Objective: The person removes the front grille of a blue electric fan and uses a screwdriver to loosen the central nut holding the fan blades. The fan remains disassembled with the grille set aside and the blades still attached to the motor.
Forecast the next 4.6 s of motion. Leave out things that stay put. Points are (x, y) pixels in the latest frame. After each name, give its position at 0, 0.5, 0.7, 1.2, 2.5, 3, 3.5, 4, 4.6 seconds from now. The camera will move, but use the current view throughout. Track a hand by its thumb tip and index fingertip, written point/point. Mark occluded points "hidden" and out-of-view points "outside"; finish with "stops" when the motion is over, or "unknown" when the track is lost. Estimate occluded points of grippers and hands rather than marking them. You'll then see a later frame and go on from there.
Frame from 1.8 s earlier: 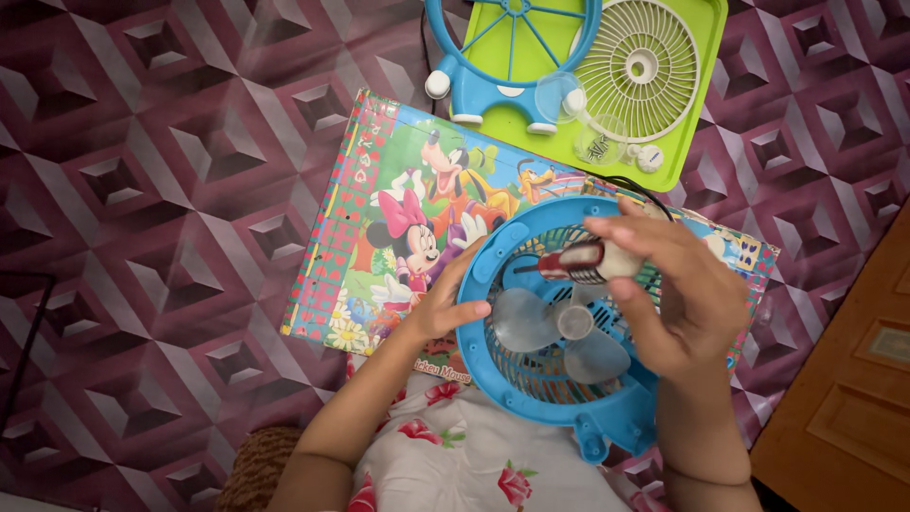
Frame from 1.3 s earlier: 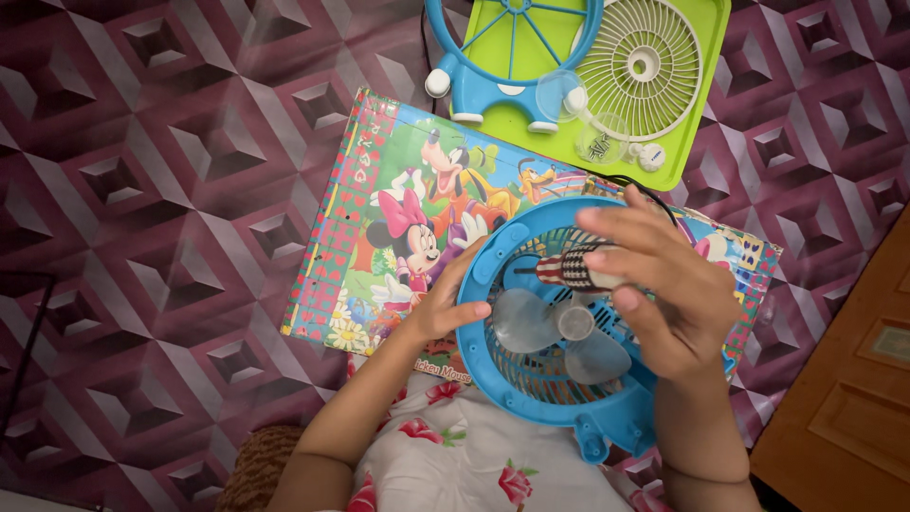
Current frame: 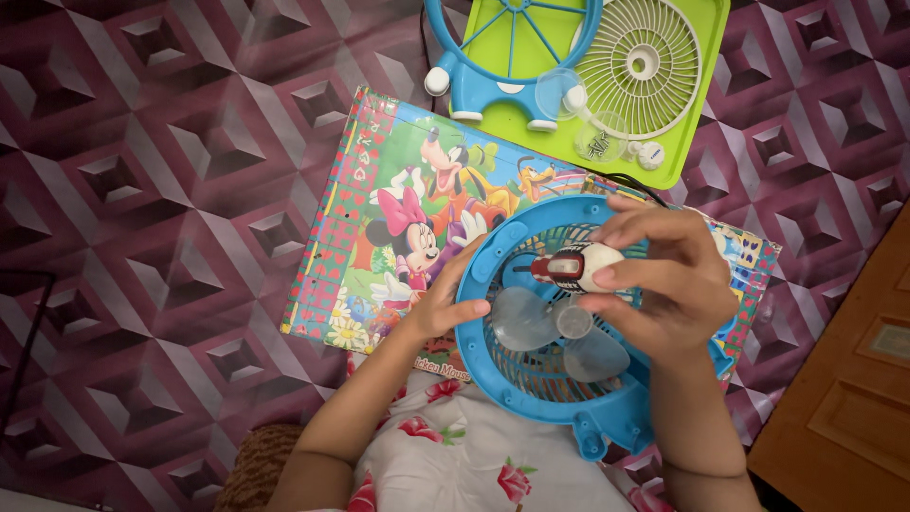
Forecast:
left hand: (485, 311)/(509, 241) (482, 310)/(507, 242) (482, 311)/(507, 243) (482, 308)/(505, 241) (481, 301)/(497, 227) stops
right hand: (575, 302)/(597, 267) (600, 286)/(616, 250) (584, 299)/(595, 257) (593, 282)/(597, 236) (563, 277)/(605, 227) (593, 309)/(594, 251) (576, 295)/(600, 241) (598, 272)/(606, 230) (557, 282)/(595, 231)

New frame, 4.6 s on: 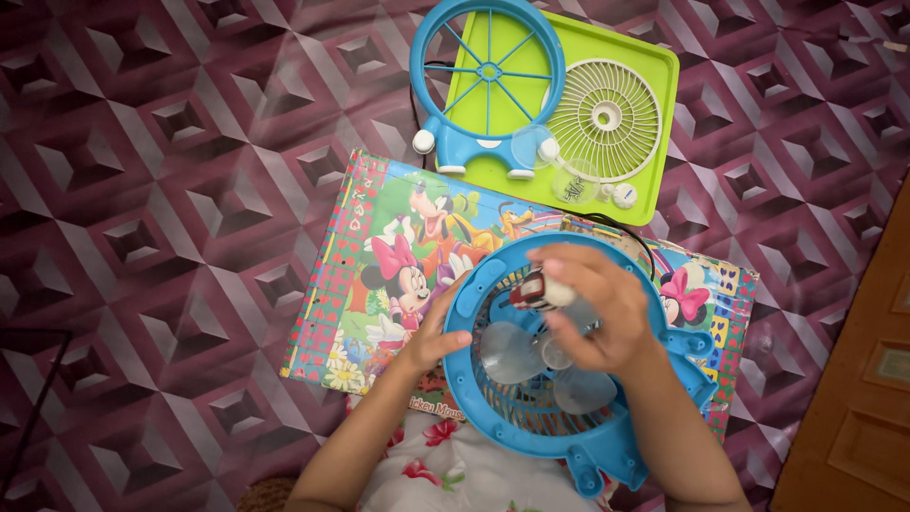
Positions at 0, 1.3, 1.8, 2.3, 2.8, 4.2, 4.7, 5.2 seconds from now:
screwdriver with red, black and white handle: (539, 292) (567, 272) (547, 298) (535, 292) (550, 283) (537, 268) stops
left hand: (466, 339)/(485, 269) (468, 343)/(487, 274) (469, 334)/(481, 269) (459, 326)/(474, 261) (455, 319)/(472, 261) (446, 297)/(469, 254) stops
right hand: (532, 313)/(552, 262) (544, 280)/(593, 237) (523, 312)/(554, 282) (532, 313)/(540, 270) (539, 309)/(552, 275) (540, 289)/(534, 262) (523, 299)/(537, 260) (526, 287)/(539, 247)

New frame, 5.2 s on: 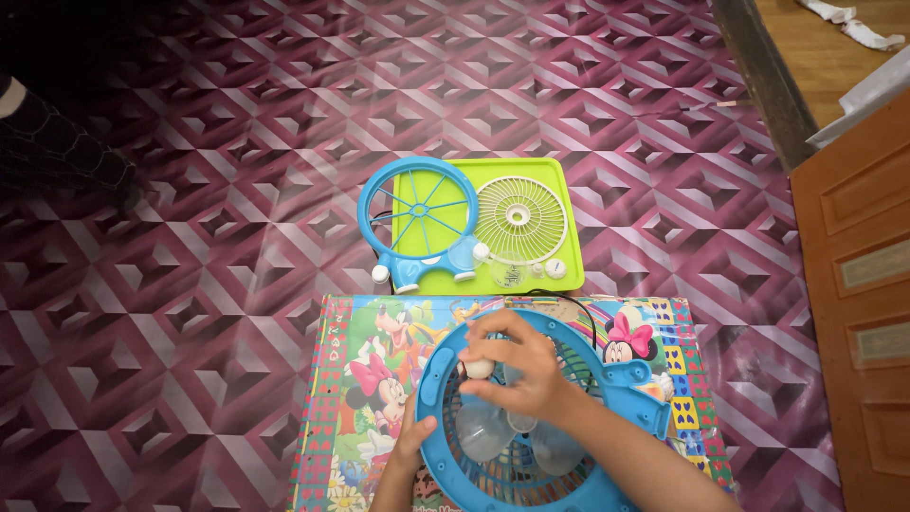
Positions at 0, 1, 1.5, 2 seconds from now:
screwdriver with red, black and white handle: (473, 368) (479, 370) (471, 367) (505, 340)
right hand: (467, 388)/(464, 351) (479, 394)/(466, 355) (472, 384)/(467, 345) (483, 353)/(494, 309)

